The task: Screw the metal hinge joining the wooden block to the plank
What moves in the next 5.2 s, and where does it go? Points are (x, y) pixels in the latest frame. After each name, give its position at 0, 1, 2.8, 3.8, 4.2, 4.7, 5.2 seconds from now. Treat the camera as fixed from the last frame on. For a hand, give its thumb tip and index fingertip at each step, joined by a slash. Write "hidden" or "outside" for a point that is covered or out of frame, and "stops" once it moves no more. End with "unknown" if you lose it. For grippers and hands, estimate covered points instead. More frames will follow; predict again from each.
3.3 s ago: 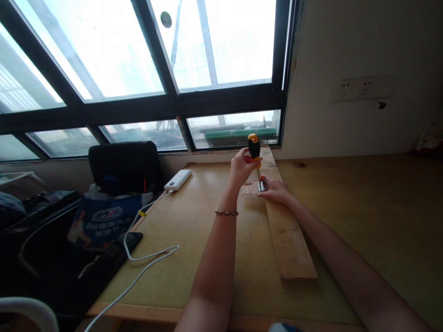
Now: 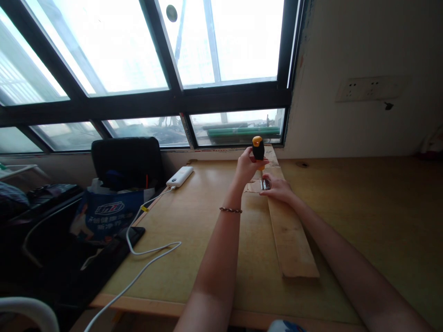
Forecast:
left hand: (270, 162)/(260, 153) (271, 164)/(255, 152) (269, 171)/(265, 162) (267, 161)/(259, 155) (266, 158)/(253, 153) (265, 155)/(251, 148) (262, 155)/(250, 147)

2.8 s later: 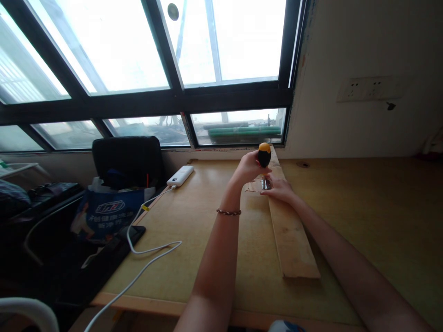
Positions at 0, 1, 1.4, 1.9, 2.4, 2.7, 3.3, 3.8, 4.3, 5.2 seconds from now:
yellow and black screwdriver: (264, 160) (258, 154) (256, 153) (254, 151) (253, 150) (255, 151) (258, 153) (260, 156) stops
left hand: (270, 171)/(266, 162) (268, 161)/(260, 155) (267, 158)/(254, 153) (266, 155)/(252, 148) (263, 155)/(251, 147) (264, 156)/(253, 148) (268, 159)/(256, 150) (269, 161)/(259, 152) stops
right hand: (261, 192)/(264, 177) (261, 192)/(263, 178) (261, 192)/(263, 177) (261, 193)/(264, 178) (262, 194)/(263, 178) (263, 194)/(264, 174) (270, 189)/(269, 175) stops

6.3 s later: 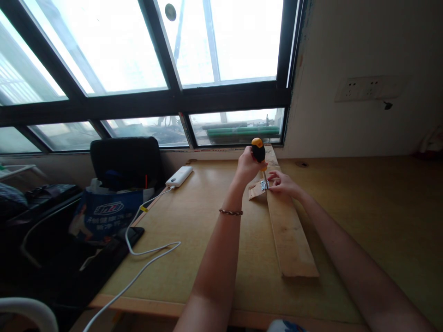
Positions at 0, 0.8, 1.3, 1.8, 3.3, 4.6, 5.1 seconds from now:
left hand: (267, 164)/(258, 155) (267, 158)/(249, 152) (267, 164)/(259, 154) (264, 164)/(249, 154) (261, 165)/(258, 155) stops

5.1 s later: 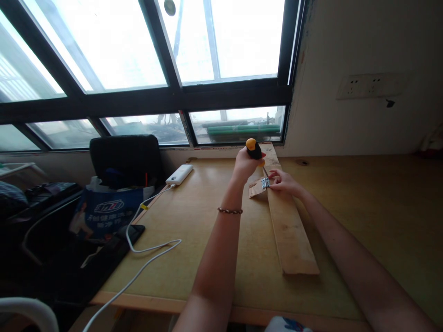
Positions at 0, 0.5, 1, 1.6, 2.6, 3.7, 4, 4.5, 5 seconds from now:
yellow and black screwdriver: (255, 154) (256, 155) (259, 155) (260, 157) (255, 156) (254, 157) (256, 153) (259, 142) (291, 207)
left hand: (264, 161)/(262, 154) (265, 163)/(263, 155) (267, 163)/(265, 156) (265, 163)/(260, 153) (269, 152)/(255, 153) (266, 153)/(246, 144) (265, 152)/(248, 139) (265, 141)/(254, 127) (297, 238)/(308, 244)
right hand: (270, 187)/(268, 173) (270, 187)/(268, 173) (270, 187)/(269, 173) (269, 187)/(268, 173) (270, 187)/(268, 173) (270, 187)/(268, 173) (270, 186)/(269, 173) (270, 186)/(268, 173) (293, 200)/(281, 205)

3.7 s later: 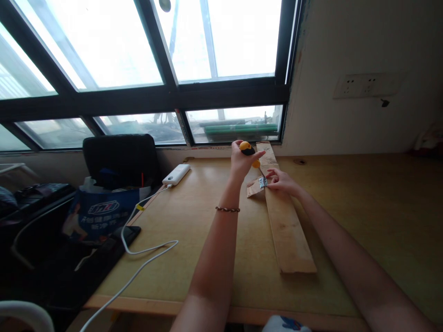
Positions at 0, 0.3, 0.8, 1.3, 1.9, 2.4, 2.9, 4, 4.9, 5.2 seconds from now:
yellow and black screwdriver: (251, 156) (253, 152) (257, 141) (289, 206) (335, 201) (336, 207) (336, 209) (338, 210) (344, 216) (344, 216)
left hand: (264, 152)/(244, 143) (263, 151)/(246, 139) (263, 140)/(251, 125) (295, 237)/(306, 243) (271, 217)/(277, 215) (269, 217)/(261, 224) (270, 219)/(260, 226) (272, 221)/(263, 229) (270, 211)/(269, 213) (258, 196)/(259, 194)
right hand: (268, 186)/(266, 173) (268, 186)/(267, 172) (268, 186)/(266, 172) (291, 199)/(279, 204) (330, 196)/(330, 202) (333, 208)/(337, 210) (333, 208)/(336, 212) (329, 210)/(340, 212) (301, 204)/(295, 200) (277, 183)/(275, 173)

